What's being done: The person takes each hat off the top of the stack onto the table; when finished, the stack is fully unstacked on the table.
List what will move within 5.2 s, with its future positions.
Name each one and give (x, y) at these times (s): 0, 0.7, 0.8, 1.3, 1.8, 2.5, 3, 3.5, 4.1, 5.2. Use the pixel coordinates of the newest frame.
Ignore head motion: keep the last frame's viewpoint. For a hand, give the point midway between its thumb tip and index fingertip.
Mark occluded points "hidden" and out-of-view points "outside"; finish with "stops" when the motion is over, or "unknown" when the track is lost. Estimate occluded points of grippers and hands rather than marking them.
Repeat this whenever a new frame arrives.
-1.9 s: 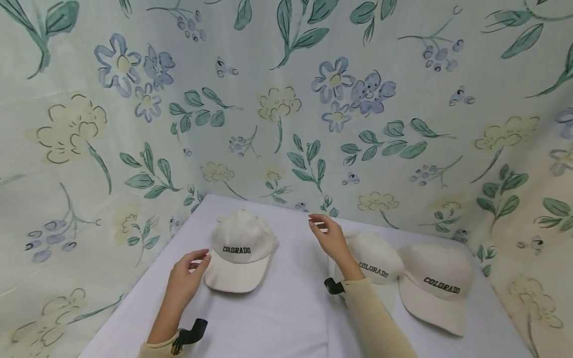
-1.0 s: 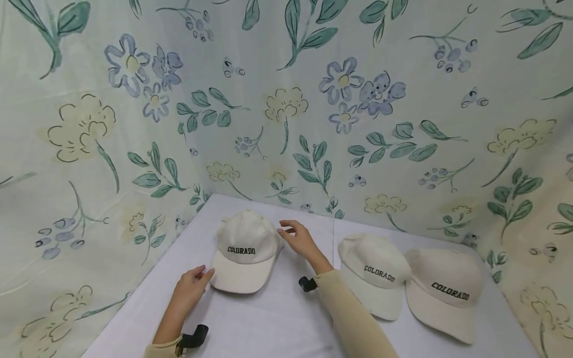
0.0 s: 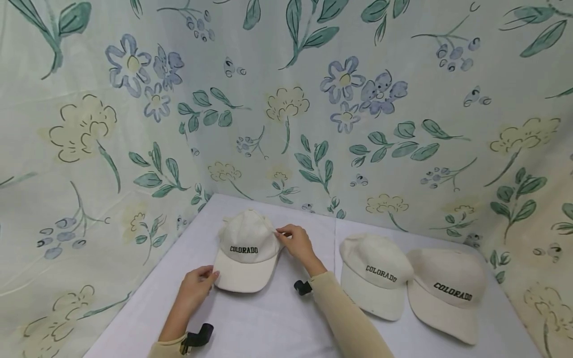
cream COLORADO baseball cap: (246, 251) (247, 248) (247, 246) (246, 242) (247, 236) (259, 226) (276, 227) (289, 230) (304, 238) (312, 250)
left hand: (218, 272) (218, 269) (218, 268) (217, 263) (218, 256) (230, 245) (247, 245) (261, 248) (275, 255) (284, 267)
right hand: (280, 233) (280, 229) (281, 228) (280, 224) (283, 218) (293, 209) (311, 211) (324, 215) (341, 223) (346, 238)

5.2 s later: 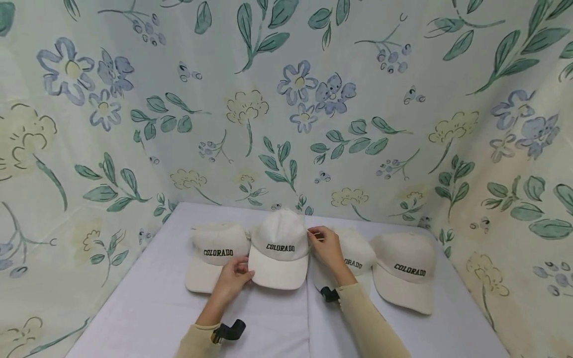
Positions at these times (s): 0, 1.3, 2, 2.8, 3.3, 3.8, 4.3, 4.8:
left hand: (255, 268) (261, 271) (260, 272) (258, 273) (224, 263) (187, 277) (179, 288) (184, 289)
right hand: (313, 233) (316, 240) (314, 242) (314, 235) (300, 217) (269, 215) (248, 223) (244, 231)

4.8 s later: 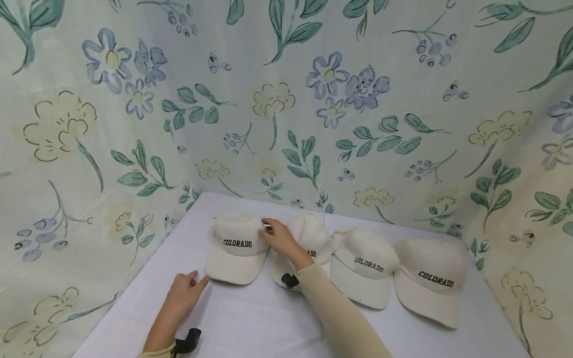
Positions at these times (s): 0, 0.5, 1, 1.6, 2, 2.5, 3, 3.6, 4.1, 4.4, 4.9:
cream COLORADO baseball cap: (238, 246) (238, 246) (238, 247) (235, 248) (234, 248) (231, 244) (229, 238) (234, 228) (238, 224) (241, 222) (243, 227)
left hand: (204, 277) (211, 276) (213, 274) (206, 274) (205, 273) (202, 271) (199, 264) (205, 254) (209, 249) (213, 248) (216, 253)
right hand: (264, 225) (266, 226) (269, 230) (267, 235) (265, 235) (264, 228) (264, 221) (271, 208) (276, 203) (278, 202) (278, 208)

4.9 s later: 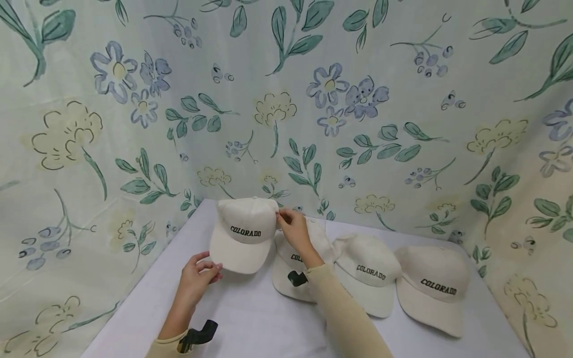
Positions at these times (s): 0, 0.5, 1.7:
cream COLORADO baseball cap: (244, 234) (244, 242) (245, 248)
left hand: (218, 260) (217, 267) (220, 273)
right hand: (280, 215) (276, 225) (275, 230)

